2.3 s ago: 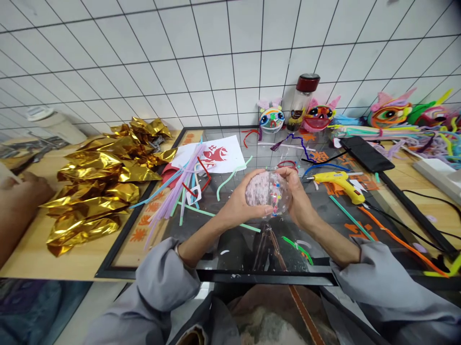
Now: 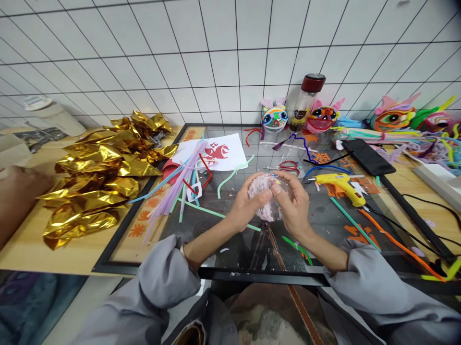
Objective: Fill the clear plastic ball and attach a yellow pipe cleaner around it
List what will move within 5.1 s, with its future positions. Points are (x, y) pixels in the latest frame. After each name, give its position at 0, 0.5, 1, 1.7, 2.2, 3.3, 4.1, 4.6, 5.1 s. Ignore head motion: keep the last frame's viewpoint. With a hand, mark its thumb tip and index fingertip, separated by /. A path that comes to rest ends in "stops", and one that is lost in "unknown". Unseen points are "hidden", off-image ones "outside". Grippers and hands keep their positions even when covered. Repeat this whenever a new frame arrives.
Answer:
clear plastic ball with pink filling: (268, 196) (272, 199) (271, 200) (271, 203) (273, 204) (255, 186) (261, 189) (270, 177) (258, 185)
left hand: (271, 191)/(264, 177) (285, 225)/(270, 177) (283, 228)/(270, 179) (276, 236)/(270, 181) (279, 237)/(269, 179) (261, 202)/(260, 177) (261, 205)/(270, 193) (253, 197)/(237, 153) (261, 196)/(251, 166)
right hand: (272, 187)/(274, 176) (278, 196)/(276, 181) (275, 200)/(275, 182) (271, 211)/(276, 186) (274, 211)/(276, 186) (284, 199)/(283, 198) (277, 204)/(282, 221) (282, 199)/(278, 208) (270, 207)/(270, 213)

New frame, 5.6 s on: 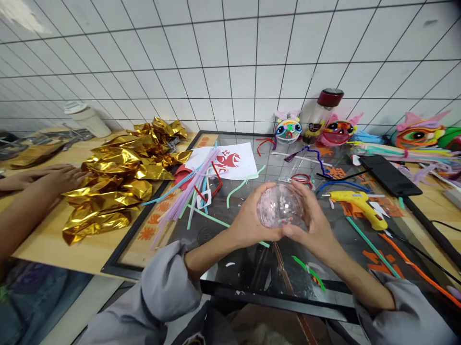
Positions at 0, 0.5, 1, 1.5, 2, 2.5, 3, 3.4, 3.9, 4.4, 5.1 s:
clear plastic ball with pink filling: (281, 207) (284, 211) (283, 211) (284, 215) (284, 216) (284, 216) (284, 216) (283, 214) (282, 213) (284, 214) (278, 211)
left hand: (286, 234)/(274, 186) (289, 242)/(275, 185) (289, 244)/(279, 187) (290, 250)/(279, 191) (290, 253)/(278, 189) (291, 252)/(279, 190) (290, 247)/(280, 191) (291, 248)/(279, 188) (289, 248)/(277, 187) (290, 248)/(278, 189) (287, 220)/(273, 192)
right hand: (279, 226)/(292, 183) (283, 226)/(291, 190) (283, 232)/(287, 188) (282, 239)/(284, 194) (287, 240)/(288, 195) (284, 240)/(286, 194) (283, 236)/(284, 193) (283, 232)/(283, 193) (287, 230)/(286, 193) (289, 228)/(290, 192) (293, 214)/(287, 185)

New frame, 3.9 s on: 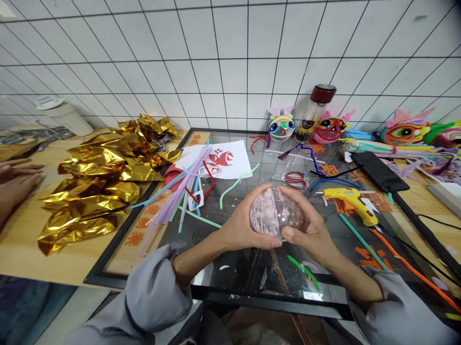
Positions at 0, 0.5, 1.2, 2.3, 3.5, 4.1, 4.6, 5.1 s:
left hand: (283, 249)/(270, 187) (284, 249)/(272, 188) (281, 221)/(267, 191) (279, 216)/(273, 196) (271, 205)/(270, 196) stops
right hand: (281, 231)/(280, 192) (283, 229)/(284, 191) (287, 214)/(281, 183) (275, 216)/(273, 191) stops

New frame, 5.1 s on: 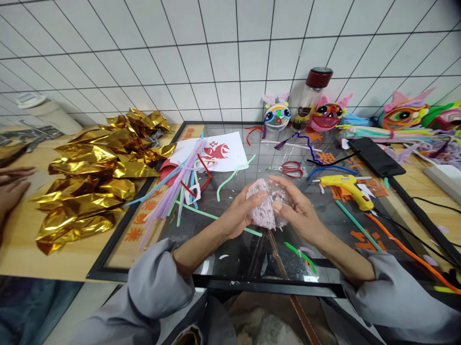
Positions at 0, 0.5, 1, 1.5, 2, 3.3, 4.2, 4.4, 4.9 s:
left hand: (268, 194)/(268, 186) (265, 190)/(272, 188) (265, 189)/(269, 188) (283, 216)/(265, 175) (278, 206)/(265, 177) (281, 222)/(263, 174) (284, 227)/(268, 179) (285, 224)/(268, 180) (285, 228)/(269, 181)
right hand: (272, 204)/(269, 180) (270, 203)/(267, 180) (273, 194)/(272, 179) (288, 175)/(274, 178) (280, 182)/(273, 179) (300, 185)/(286, 176) (299, 185)/(279, 180) (299, 184)/(278, 179) (294, 182)/(276, 182)

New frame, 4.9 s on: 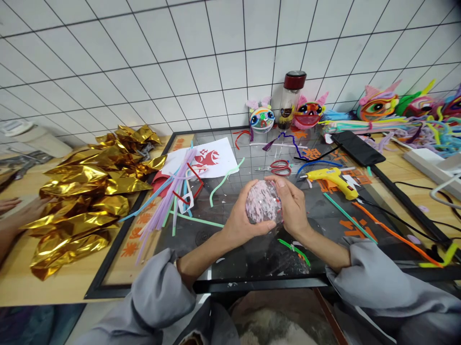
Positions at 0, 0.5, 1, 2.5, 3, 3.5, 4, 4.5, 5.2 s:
clear plastic ball with pink filling: (264, 203) (266, 204) (263, 202) (259, 199) (256, 197) (256, 198) (257, 197) (256, 196) (258, 199)
left hand: (275, 224)/(258, 182) (276, 227)/(259, 183) (277, 224)/(259, 181) (265, 206)/(253, 182) (270, 215)/(255, 182) (272, 217)/(255, 181) (263, 201)/(252, 180) (259, 198)/(252, 179) (258, 201)/(254, 184)
right hand: (278, 180)/(264, 182) (278, 178)/(264, 185) (278, 180)/(264, 182) (264, 192)/(261, 177) (271, 191)/(267, 189) (272, 191)/(267, 195) (274, 189)/(270, 168) (266, 196)/(261, 171) (265, 196)/(262, 176)

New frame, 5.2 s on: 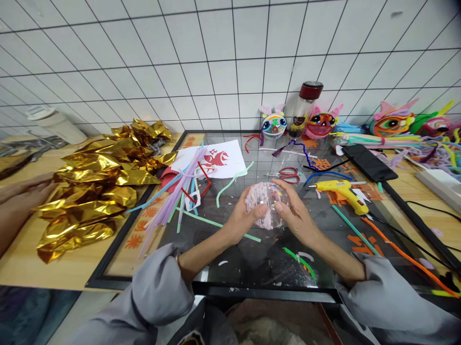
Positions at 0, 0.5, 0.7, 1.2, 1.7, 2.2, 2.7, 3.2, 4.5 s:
left hand: (269, 207)/(262, 189) (277, 221)/(262, 187) (275, 220)/(261, 187) (273, 215)/(262, 188) (271, 208)/(263, 190) (269, 206)/(263, 192) (267, 207)/(262, 189) (268, 212)/(261, 187) (271, 230)/(258, 182)
right hand: (275, 202)/(272, 182) (277, 203)/(272, 185) (275, 205)/(269, 186) (277, 201)/(271, 185) (276, 199)/(270, 186) (270, 210)/(272, 186) (270, 212)/(270, 186) (274, 208)/(271, 185) (278, 222)/(278, 180)

